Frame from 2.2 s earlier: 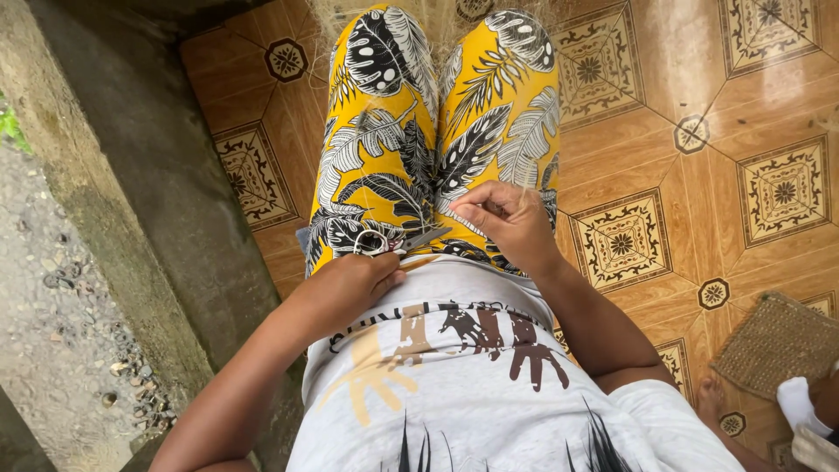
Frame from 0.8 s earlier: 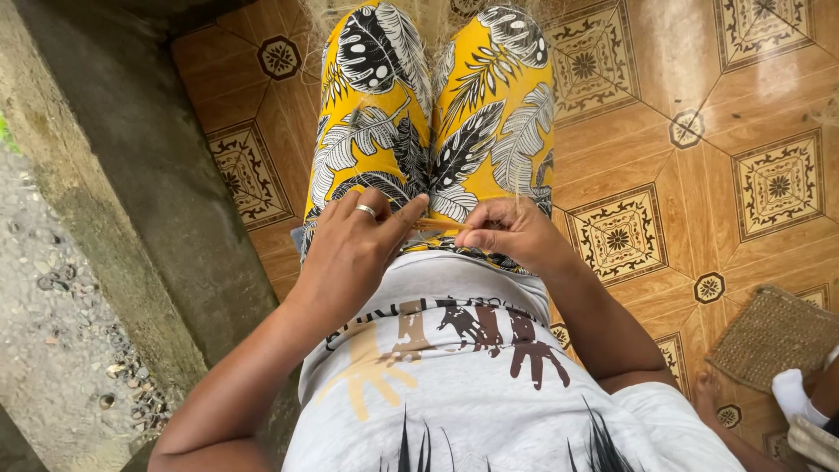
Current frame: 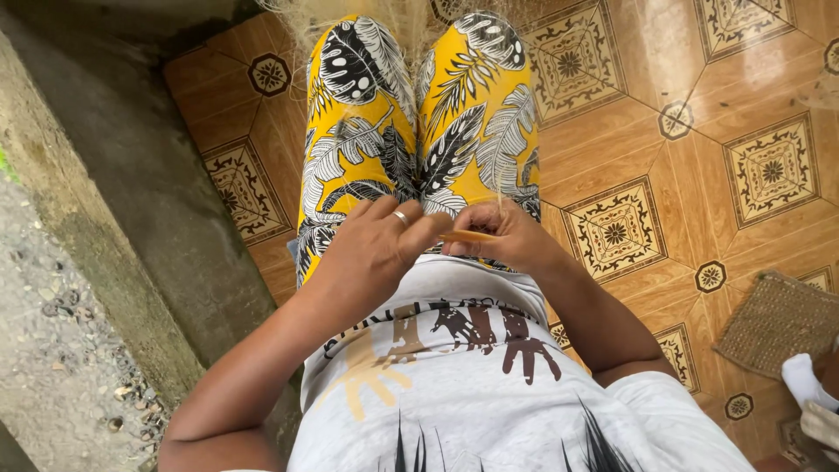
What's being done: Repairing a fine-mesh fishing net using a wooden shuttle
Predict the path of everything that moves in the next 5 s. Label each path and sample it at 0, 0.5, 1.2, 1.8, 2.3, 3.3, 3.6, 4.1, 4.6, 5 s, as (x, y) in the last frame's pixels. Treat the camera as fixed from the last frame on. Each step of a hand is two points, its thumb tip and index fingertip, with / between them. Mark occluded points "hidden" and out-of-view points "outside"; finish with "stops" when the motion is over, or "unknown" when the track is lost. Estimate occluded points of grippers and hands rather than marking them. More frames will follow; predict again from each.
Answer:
wooden netting shuttle: (417, 232) (444, 259) (429, 264) (368, 206) (365, 199) (405, 190) (396, 191) (437, 239) (481, 366) (390, 223)
left hand: (431, 238)/(442, 224) (499, 284)/(499, 274) (435, 259)/(453, 251) (404, 210)/(411, 198) (400, 199)/(404, 189) (424, 200)/(417, 203) (418, 209)/(411, 215) (449, 244)/(467, 240) (488, 386)/(528, 375) (418, 250)/(412, 213)
right hand: (445, 252)/(446, 246) (443, 246)/(436, 240) (460, 220)/(452, 226) (465, 214)/(458, 220) (459, 211)/(453, 215) (446, 217)/(454, 223) (452, 216)/(456, 223) (451, 217)/(455, 222) (450, 214)/(445, 214) (447, 222)/(442, 218)

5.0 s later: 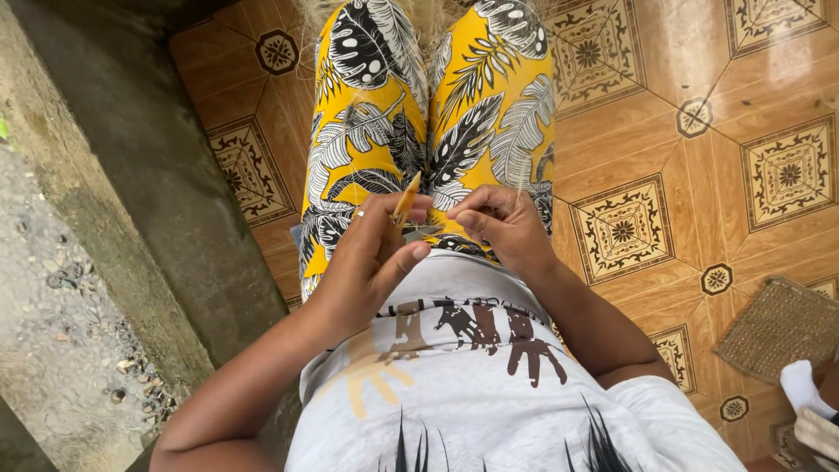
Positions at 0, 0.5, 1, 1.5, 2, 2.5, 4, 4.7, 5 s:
wooden netting shuttle: (399, 216) (384, 235) (424, 287) (431, 301) (390, 259) (381, 242) (386, 231) (383, 254) (396, 248)
fine-mesh fishing net: (427, 16) (424, 19) (426, 9) outside outside outside outside (428, 3) (425, 4)
left hand: (426, 246)/(422, 207) (414, 257)/(399, 212) (460, 281)/(470, 278) (473, 295)/(476, 287) (428, 258)/(444, 271) (413, 236)/(432, 239) (420, 230)/(428, 224) (416, 227)/(419, 226) (419, 227)/(420, 231)
right hand: (457, 217)/(452, 211) (449, 220)/(444, 216) (449, 226)/(441, 222) (451, 225)/(442, 219) (447, 231)/(440, 223) (440, 220)/(430, 217) (435, 222)/(427, 210) (427, 224)/(421, 217) (423, 229)/(421, 222)

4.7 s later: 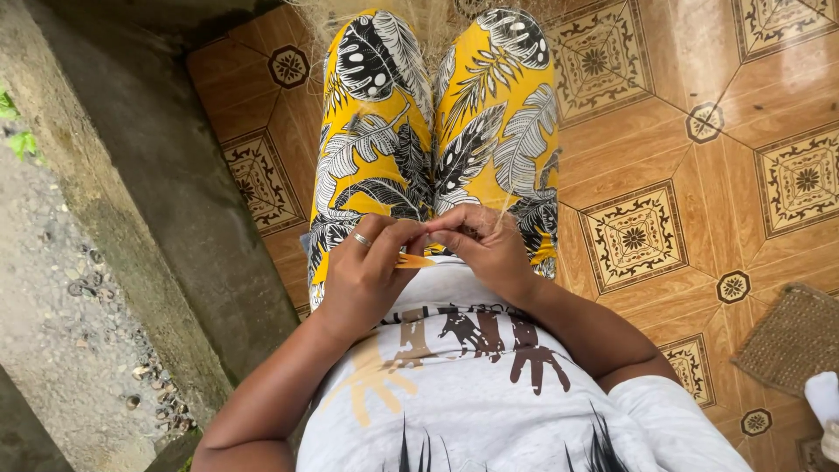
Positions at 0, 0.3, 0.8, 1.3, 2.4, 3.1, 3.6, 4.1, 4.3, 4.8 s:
wooden netting shuttle: (387, 261) (399, 255) (391, 252) (389, 246) (395, 231) (339, 232) (386, 232) (430, 232) (438, 234) (481, 278)
left hand: (419, 234)/(421, 233) (422, 234)/(423, 238) (424, 242)/(424, 243) (422, 237)/(439, 220) (425, 217)/(430, 215) (402, 227)/(382, 168) (430, 217)/(417, 212) (463, 233)/(480, 223) (480, 243)/(489, 229) (512, 324)/(524, 316)
right hand: (430, 231)/(424, 224) (427, 237)/(424, 230) (438, 240)/(435, 235) (455, 241)/(450, 233) (468, 243)/(462, 227) (473, 225)/(468, 222) (468, 240)/(468, 229) (473, 253)/(471, 238) (469, 254)/(474, 239) (463, 238)/(463, 230)

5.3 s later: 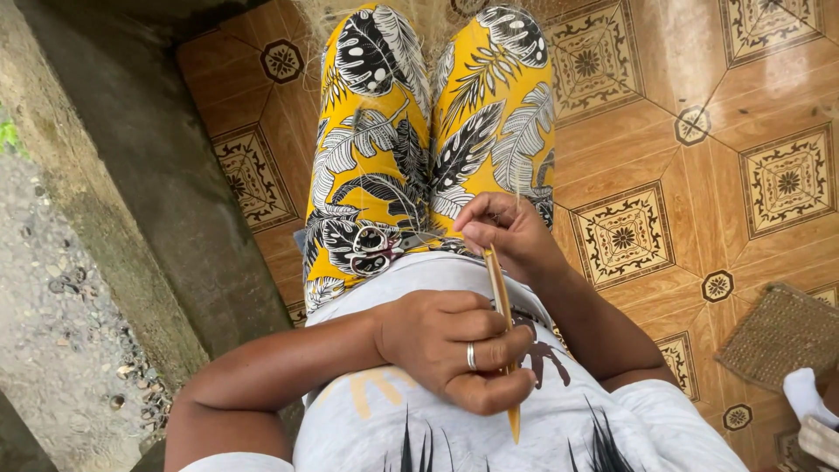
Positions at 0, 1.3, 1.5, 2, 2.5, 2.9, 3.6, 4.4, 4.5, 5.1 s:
wooden netting shuttle: (505, 338) (518, 345) (518, 345) (433, 279) (400, 280) (421, 292) (435, 302) (399, 277) (373, 253) (403, 214)
fine-mesh fishing net: (425, 18) (423, 23) (423, 23) (428, 19) (429, 15) (427, 10) (421, 2) (424, 6) stops
left hand: (524, 377)/(524, 380) (535, 365)/(546, 360) (536, 364)/(545, 359) (480, 290)/(475, 251) (448, 288)/(437, 279) (458, 307)/(451, 305) (467, 331)/(473, 324) (458, 309)/(448, 287) (437, 268)/(433, 238) (458, 225)/(442, 205)
right hand: (468, 232)/(459, 230) (471, 238)/(463, 232) (462, 239)/(462, 231) (479, 211)/(478, 207) (466, 216)/(468, 215) (461, 216)/(462, 215) (459, 207)/(460, 207) stops

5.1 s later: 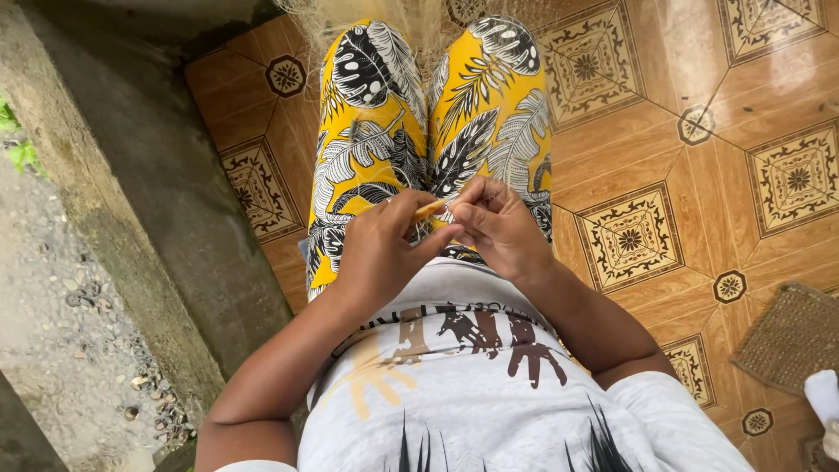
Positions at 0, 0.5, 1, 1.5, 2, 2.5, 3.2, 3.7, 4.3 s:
wooden netting shuttle: (400, 220) (402, 217) (399, 230) (395, 240) (391, 252) (390, 250) (385, 246) (389, 236) (376, 227)
left hand: (455, 229)/(438, 210) (439, 215)/(435, 214) (441, 223)/(449, 214) (435, 233)/(452, 225) (426, 234)/(449, 222) (432, 233)/(453, 229) (428, 232)/(443, 213) (438, 218)/(456, 199) (429, 217)/(414, 212)
right hand: (455, 209)/(456, 207) (449, 219)/(449, 213) (440, 228)/(445, 221) (442, 231)/(447, 226) (479, 214)/(448, 221) (461, 231)/(451, 226) (454, 229)/(451, 227) (449, 231)/(448, 231) (466, 220)/(461, 221)

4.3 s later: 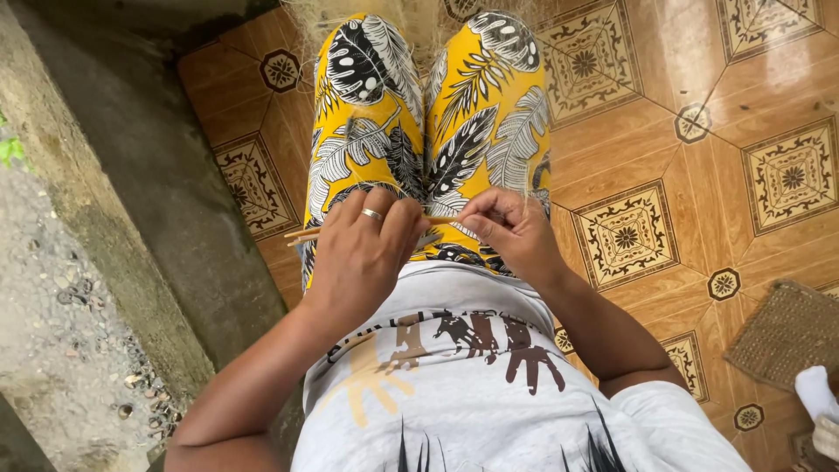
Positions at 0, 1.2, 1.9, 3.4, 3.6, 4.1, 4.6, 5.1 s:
wooden netting shuttle: (374, 228) (440, 223) (512, 287) (391, 233) (400, 226) (372, 211) (391, 225) (385, 226)
fine-mesh fishing net: (417, 21) outside (405, 11) (417, 12) (418, 16) (419, 22) stops
left hand: (428, 218)/(412, 213) (493, 254)/(495, 209) (544, 325)/(541, 314) (436, 254)/(463, 228) (451, 265)/(470, 200) (435, 227)/(425, 207) (450, 232)/(438, 222) (450, 259)/(436, 217)

